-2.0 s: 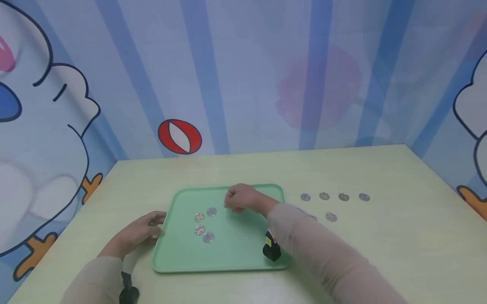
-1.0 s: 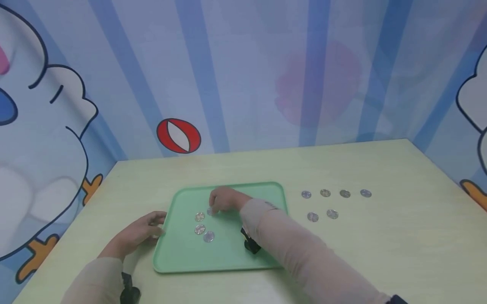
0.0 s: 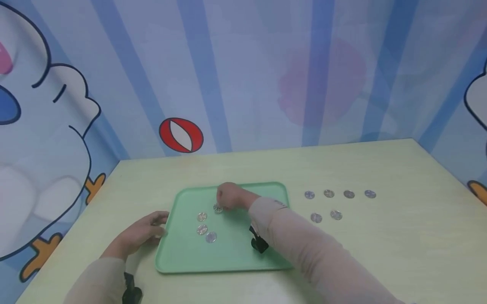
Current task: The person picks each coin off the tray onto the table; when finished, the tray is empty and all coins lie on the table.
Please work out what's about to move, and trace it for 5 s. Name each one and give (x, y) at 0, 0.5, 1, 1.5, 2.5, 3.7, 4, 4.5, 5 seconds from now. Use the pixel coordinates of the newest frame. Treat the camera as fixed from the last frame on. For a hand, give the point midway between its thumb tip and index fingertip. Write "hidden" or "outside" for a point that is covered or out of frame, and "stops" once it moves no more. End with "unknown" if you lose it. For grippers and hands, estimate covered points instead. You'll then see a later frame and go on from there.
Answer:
silver coin: (218, 209) (223, 206) (234, 210) (252, 205) (296, 203) (345, 204) (353, 206) (359, 211) (358, 212)
right hand: (222, 200) (225, 199) (235, 202) (252, 197) (293, 194) (338, 196) (344, 199) (350, 203) (348, 205)

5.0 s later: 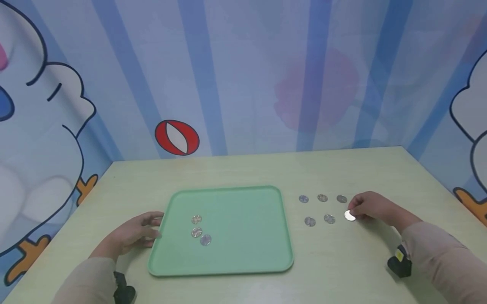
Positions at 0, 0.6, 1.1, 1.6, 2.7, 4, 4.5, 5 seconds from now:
right hand: (340, 209) (340, 207) (333, 202) (315, 203) (267, 207) (210, 224) (207, 230) (209, 233)

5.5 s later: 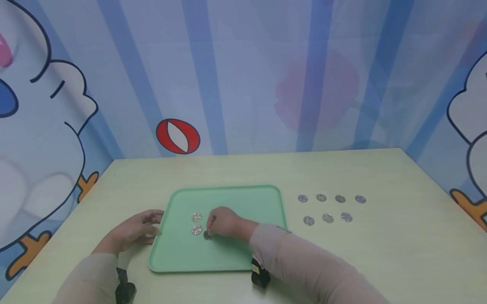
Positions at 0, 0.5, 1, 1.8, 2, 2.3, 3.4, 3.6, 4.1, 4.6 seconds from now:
silver coin: (208, 235) (216, 230) (236, 221) (290, 213) (300, 214) (317, 215) (371, 212) (371, 215) stops
right hand: (212, 226) (220, 221) (240, 213) (289, 206) (299, 206) (313, 207) (361, 205) stops

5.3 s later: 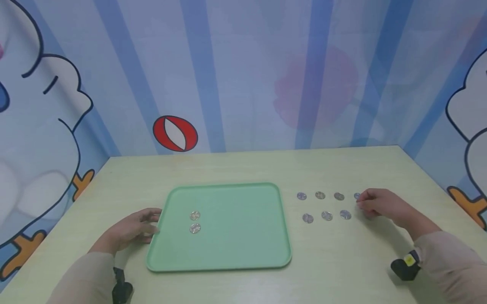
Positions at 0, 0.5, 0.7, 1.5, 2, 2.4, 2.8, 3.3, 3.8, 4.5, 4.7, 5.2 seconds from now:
shiny pale gold coin: (195, 229) (195, 229) (195, 229) (195, 229) (195, 229) (195, 229) (195, 229) (195, 229) (195, 228) (197, 230) (199, 228) (205, 223)
right hand: (348, 199) (324, 198) (315, 198) (264, 202) (238, 207) (223, 213) (206, 216) (201, 217) (198, 221) (201, 221) (203, 220) (210, 216)

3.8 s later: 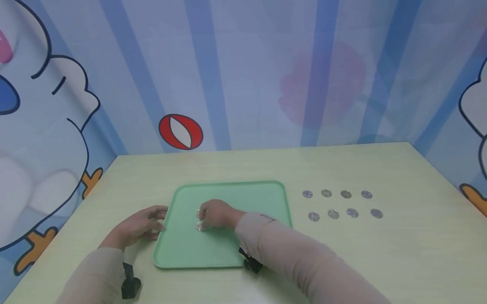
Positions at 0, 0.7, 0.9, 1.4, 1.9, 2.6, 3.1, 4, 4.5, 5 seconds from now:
shiny pale gold coin: (201, 226) (203, 228) (204, 226) (211, 221) (223, 215) (254, 210) (276, 213) (312, 226) (321, 235) (322, 238)
right hand: (204, 219) (207, 219) (209, 218) (215, 214) (225, 207) (254, 203) (273, 205) (307, 216) (314, 224) (314, 227)

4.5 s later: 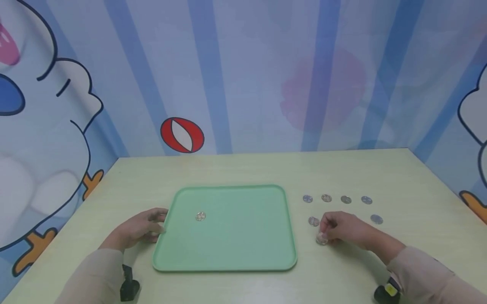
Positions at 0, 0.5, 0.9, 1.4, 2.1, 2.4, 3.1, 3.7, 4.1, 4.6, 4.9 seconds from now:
right hand: (314, 228) (314, 232) (314, 230) (308, 221) (267, 213) (251, 210) (223, 208) (208, 209) stops

